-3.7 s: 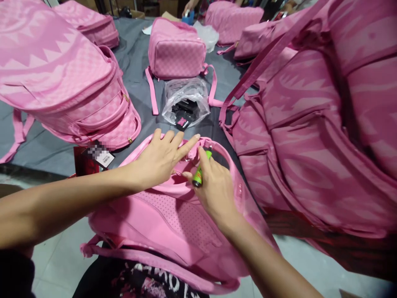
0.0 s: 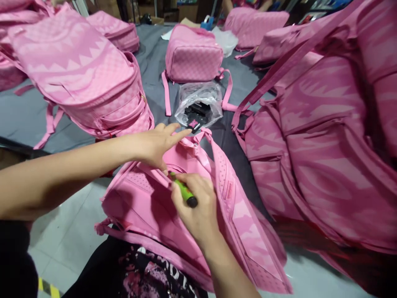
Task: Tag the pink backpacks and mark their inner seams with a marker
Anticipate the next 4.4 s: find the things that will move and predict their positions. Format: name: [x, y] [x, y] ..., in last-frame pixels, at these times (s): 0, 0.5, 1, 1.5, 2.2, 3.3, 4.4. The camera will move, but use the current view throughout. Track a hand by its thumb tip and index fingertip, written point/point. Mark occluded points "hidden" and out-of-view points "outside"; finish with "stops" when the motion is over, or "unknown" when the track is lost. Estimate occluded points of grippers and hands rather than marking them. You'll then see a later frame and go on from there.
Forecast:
pink backpack with padded mesh back: [186, 215] [195, 229] [194, 220] [189, 212] [184, 209] [172, 206] [170, 177]
green marker pen: [184, 190] [185, 195] [186, 193] [168, 180] [169, 177] [167, 176] hidden
left hand: [165, 167]/[191, 131] [161, 163]/[191, 131] [152, 160]/[176, 129] [154, 158]/[175, 129] [154, 155]/[175, 130] [154, 153]/[174, 129] [147, 151]/[173, 129]
right hand: [177, 185]/[174, 182] [178, 191]/[176, 185] [175, 188]/[174, 180] [162, 178]/[162, 171] [162, 175]/[162, 168] [162, 173]/[159, 169] [205, 117]/[203, 119]

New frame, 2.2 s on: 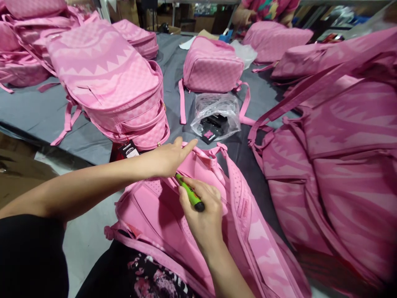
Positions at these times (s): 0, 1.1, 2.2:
pink backpack with padded mesh back: [202, 228] [190, 224] [189, 191]
left hand: [171, 165]/[195, 142] [172, 164]/[195, 142] [164, 161]/[193, 140]
right hand: [182, 189]/[182, 181] [183, 188]/[179, 182] [223, 130]/[221, 131]

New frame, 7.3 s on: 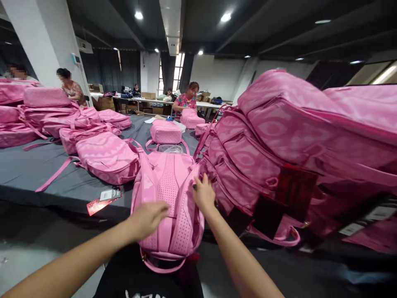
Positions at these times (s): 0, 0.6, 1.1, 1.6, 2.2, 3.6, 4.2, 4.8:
pink backpack with padded mesh back: [169, 203] [165, 208] [164, 207] [165, 204] [163, 203] [164, 188] [163, 188] [164, 197]
green marker pen: [195, 187] [200, 202] [200, 203] [198, 207] [197, 206] [198, 190] [197, 188] [198, 192]
left hand: [168, 201]/[171, 195] [165, 211]/[174, 201] [192, 189]/[189, 183] [184, 171]/[180, 167] [181, 170]/[176, 166] [182, 185]/[181, 185] [182, 185]/[181, 185] [179, 183]/[178, 181]
right hand: [191, 188]/[187, 179] [195, 199]/[197, 197] [195, 199]/[194, 195] [193, 202]/[193, 197] [193, 202]/[194, 197] [189, 188]/[191, 188] [189, 185]/[190, 187] [188, 190]/[188, 189]

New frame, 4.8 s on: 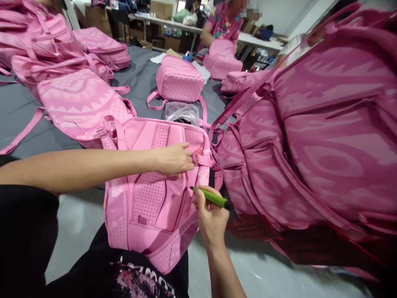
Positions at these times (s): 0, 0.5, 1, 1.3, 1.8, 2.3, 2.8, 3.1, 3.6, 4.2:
pink backpack with padded mesh back: [158, 189] [153, 246] [162, 239] [162, 240] [165, 230] [166, 228] [161, 228] [157, 228] [161, 224] [166, 217]
green marker pen: [211, 197] [251, 252] [174, 204] [175, 215] [181, 216] [180, 218] [185, 213] [189, 173] [182, 165] [184, 166]
left hand: [183, 173]/[183, 168] [188, 208]/[171, 191] [157, 165]/[168, 143] [160, 175]/[183, 152] [151, 169]/[176, 145] [160, 179]/[184, 145] [162, 184]/[192, 154] [168, 178]/[188, 154] [160, 175]/[181, 155] [162, 170]/[175, 152]
right hand: [195, 191]/[196, 186] [204, 227]/[221, 217] [163, 202]/[160, 195] [166, 211]/[161, 205] [172, 209]/[170, 204] [170, 211]/[169, 207] [177, 201]/[175, 196] [174, 182]/[187, 158] [174, 181]/[178, 157] [175, 177]/[179, 157]

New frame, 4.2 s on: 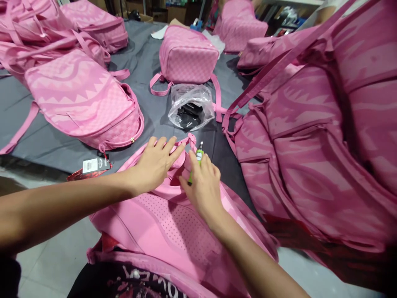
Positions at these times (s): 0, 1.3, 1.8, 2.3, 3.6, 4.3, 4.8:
pink backpack with padded mesh back: [177, 225] [175, 225] [173, 226] [174, 227] [192, 232] [190, 226] [188, 222]
green marker pen: [196, 163] [183, 193] [181, 194] [180, 192] [177, 191] [166, 185] [167, 184]
left hand: [170, 167]/[184, 145] [167, 166]/[181, 145] [168, 166]/[181, 144] [168, 167]/[181, 144] [143, 170]/[167, 135] [142, 165]/[167, 136] [143, 163]/[166, 135]
right hand: [185, 176]/[190, 152] [178, 191]/[173, 187] [178, 192]/[172, 183] [179, 192]/[173, 184] [172, 191]/[165, 182] [159, 182]/[153, 175] [159, 180]/[153, 174]

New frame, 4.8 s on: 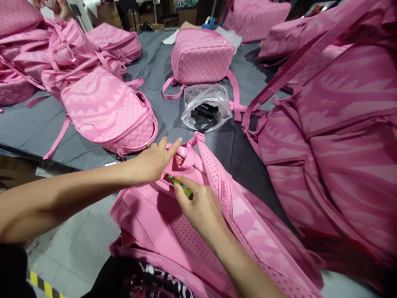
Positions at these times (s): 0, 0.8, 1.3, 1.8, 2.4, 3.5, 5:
pink backpack with padded mesh back: [205, 228] [199, 228] [197, 228] [194, 231] [188, 220] [177, 222] [151, 249]
green marker pen: [181, 187] [175, 185] [175, 186] [174, 187] [260, 148] hidden hidden
left hand: [157, 166]/[179, 138] [157, 166]/[179, 139] [157, 167]/[178, 140] [157, 167]/[177, 140] [153, 164]/[177, 140] [177, 154]/[183, 128] [157, 211]/[154, 161]
right hand: [173, 183]/[167, 177] [173, 183]/[167, 176] [175, 185]/[168, 178] [174, 186]/[167, 179] [247, 146]/[230, 132] [207, 132]/[196, 132] [132, 233]/[143, 226]

